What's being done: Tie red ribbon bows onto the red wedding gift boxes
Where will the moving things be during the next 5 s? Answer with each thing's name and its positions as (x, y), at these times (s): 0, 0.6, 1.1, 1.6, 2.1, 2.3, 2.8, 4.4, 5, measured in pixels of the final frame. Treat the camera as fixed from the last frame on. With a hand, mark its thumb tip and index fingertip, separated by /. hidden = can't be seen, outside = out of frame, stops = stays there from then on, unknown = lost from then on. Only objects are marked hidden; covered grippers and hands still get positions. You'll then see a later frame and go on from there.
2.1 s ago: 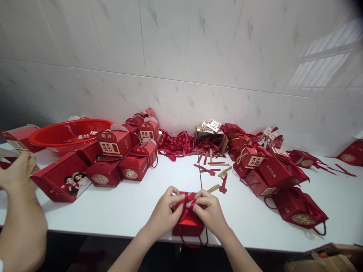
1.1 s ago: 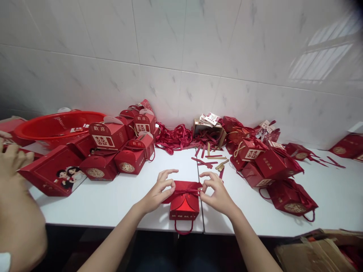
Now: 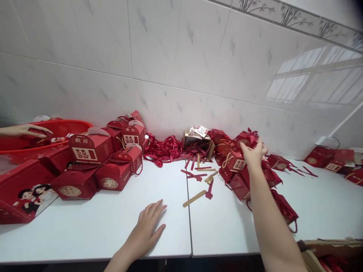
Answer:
small shiny red square gift box: hidden hidden hidden hidden hidden hidden hidden (156, 210) (166, 221)
red satin ribbon: hidden hidden hidden hidden hidden hidden (163, 175) hidden (180, 213)
gold handle strip: (195, 199) (190, 221) (212, 221) (200, 234) (199, 200) (200, 194) stops
left hand: (161, 224)/(167, 207) (178, 209)/(181, 214) (177, 215)/(183, 216) (177, 215)/(183, 217) (175, 214)/(180, 211) (166, 192)/(167, 185) (174, 190)/(175, 191) (144, 222)/(156, 212) (163, 214)/(170, 209)
right hand: (241, 142)/(257, 139) (189, 216)/(182, 227) (207, 219)/(208, 218) (212, 239)/(208, 239) (200, 204)/(203, 209) (197, 196)/(198, 207) (182, 208)/(175, 211) unknown

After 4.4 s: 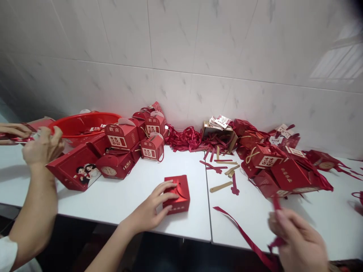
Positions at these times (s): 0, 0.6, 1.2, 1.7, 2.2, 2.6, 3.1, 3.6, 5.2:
small shiny red square gift box: (177, 194) (187, 205) (185, 207) (182, 206) (180, 213) (185, 209) (189, 205) stops
red satin ribbon: hidden (201, 200) (230, 215) (196, 220) (212, 208) (180, 193) (188, 195) (182, 193) (190, 198)
left hand: (167, 203)/(178, 196) (184, 199)/(190, 195) (182, 188)/(187, 187) (166, 196)/(164, 190) (169, 195)/(168, 190) (169, 195)/(168, 202) (163, 199)/(165, 211) (168, 187)/(172, 183) (160, 195)/(161, 187)

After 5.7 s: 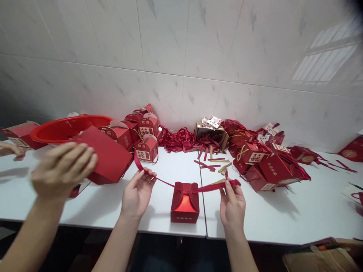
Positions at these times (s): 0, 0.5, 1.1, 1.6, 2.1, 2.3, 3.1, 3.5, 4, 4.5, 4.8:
small shiny red square gift box: (185, 202) (184, 206) (183, 206) (183, 206) (183, 206) (184, 203) (185, 204) (190, 211) (187, 218) (187, 209) (186, 209)
red satin ribbon: (187, 190) (189, 186) (186, 186) (182, 176) (183, 172) (180, 186) (185, 198) (189, 203) (190, 208) (187, 200) (186, 201)
left hand: (145, 171)/(145, 172) (174, 161)/(175, 160) (175, 158)/(179, 159) (186, 174)/(185, 165) (178, 169)/(184, 162) (154, 180)/(153, 175) (173, 191)/(169, 199) (180, 201)/(183, 211) (182, 211)/(194, 212) (171, 198)/(176, 200) (170, 195)/(170, 201)
right hand: (228, 182)/(229, 180) (211, 161)/(210, 163) (203, 161)/(201, 161) (193, 174)/(183, 172) (200, 178)/(188, 171) (221, 185)/(217, 177) (201, 195)/(203, 191) (201, 198)/(202, 208) (190, 215)/(192, 217) (204, 206)/(205, 207) (208, 205)/(210, 204)

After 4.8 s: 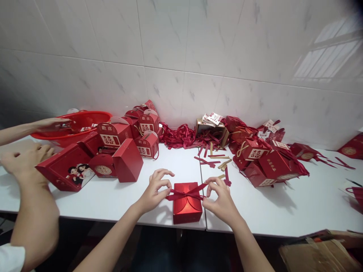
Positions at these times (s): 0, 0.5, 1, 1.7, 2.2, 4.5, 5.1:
small shiny red square gift box: (187, 202) (186, 204) (251, 116) (257, 126) stops
red satin ribbon: (187, 194) (185, 196) (255, 110) (265, 123) stops
red wedge-shaped gift box: (128, 161) (128, 161) (128, 161) (177, 184) (182, 200) (180, 187) (180, 182)
white printed wedding card: hidden hidden hidden hidden hidden (218, 100) (183, 178)
left hand: (170, 189)/(170, 194) (166, 190)/(171, 191) (126, 163)/(101, 157) (179, 202)/(171, 186) (176, 179)/(176, 177) (171, 178)/(170, 180) (170, 171)/(168, 169)
right hand: (207, 199)/(210, 198) (196, 225)/(198, 180) (252, 141)/(287, 130) (170, 200)/(181, 169) (187, 195)/(184, 186) (216, 110)/(218, 111) (190, 164)/(190, 163)

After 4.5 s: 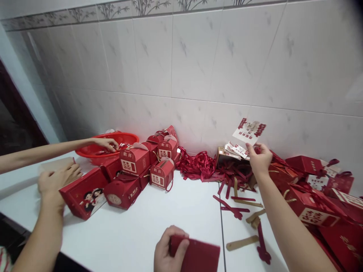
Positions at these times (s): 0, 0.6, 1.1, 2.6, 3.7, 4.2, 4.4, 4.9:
red wedge-shaped gift box: (196, 256) (196, 242) (197, 242) (197, 238) (197, 237) (220, 260) outside outside
white printed wedding card: (249, 131) (200, 240) (200, 236) (198, 231) (200, 230) (226, 267) outside outside
gold handle strip: (256, 215) (256, 215) (256, 215) (256, 215) (256, 215) outside outside outside
left hand: (185, 237)/(184, 238) (185, 225)/(183, 219) (194, 224)/(190, 222) (196, 221)/(197, 224) (196, 219)/(198, 221) outside outside outside
right hand: (247, 143)/(250, 145) (212, 219)/(211, 217) (208, 219)/(207, 219) (254, 187)/(255, 184) (254, 195)/(254, 198) (254, 228)/(248, 230) (253, 259)/(250, 263) outside

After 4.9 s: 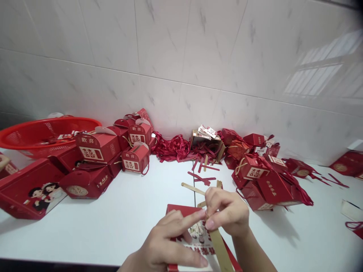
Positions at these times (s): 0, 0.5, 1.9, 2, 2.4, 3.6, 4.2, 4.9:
red wedge-shaped gift box: (193, 238) (189, 236) (175, 230) (175, 230) (177, 225) (181, 226) (179, 228) (179, 232)
white printed wedding card: (196, 243) (195, 238) (172, 225) (173, 224) (175, 226) (178, 230) (177, 232) (176, 236)
gold handle strip: (220, 249) (228, 252) (182, 248) (173, 246) (176, 233) (162, 234) (161, 235) (162, 239)
left hand: outside/(210, 267) (195, 259)/(200, 251) (169, 214)/(173, 215) (171, 220)/(174, 214) (157, 232)/(163, 226) (164, 232)/(173, 224) (160, 231)/(169, 227) (164, 235)/(172, 237)
right hand: (212, 224)/(207, 229) (212, 218)/(209, 225) (182, 211)/(187, 203) (182, 214)/(186, 210) (182, 235)/(188, 232) (178, 247)/(182, 248) (176, 251)/(181, 248) (176, 252)/(180, 250)

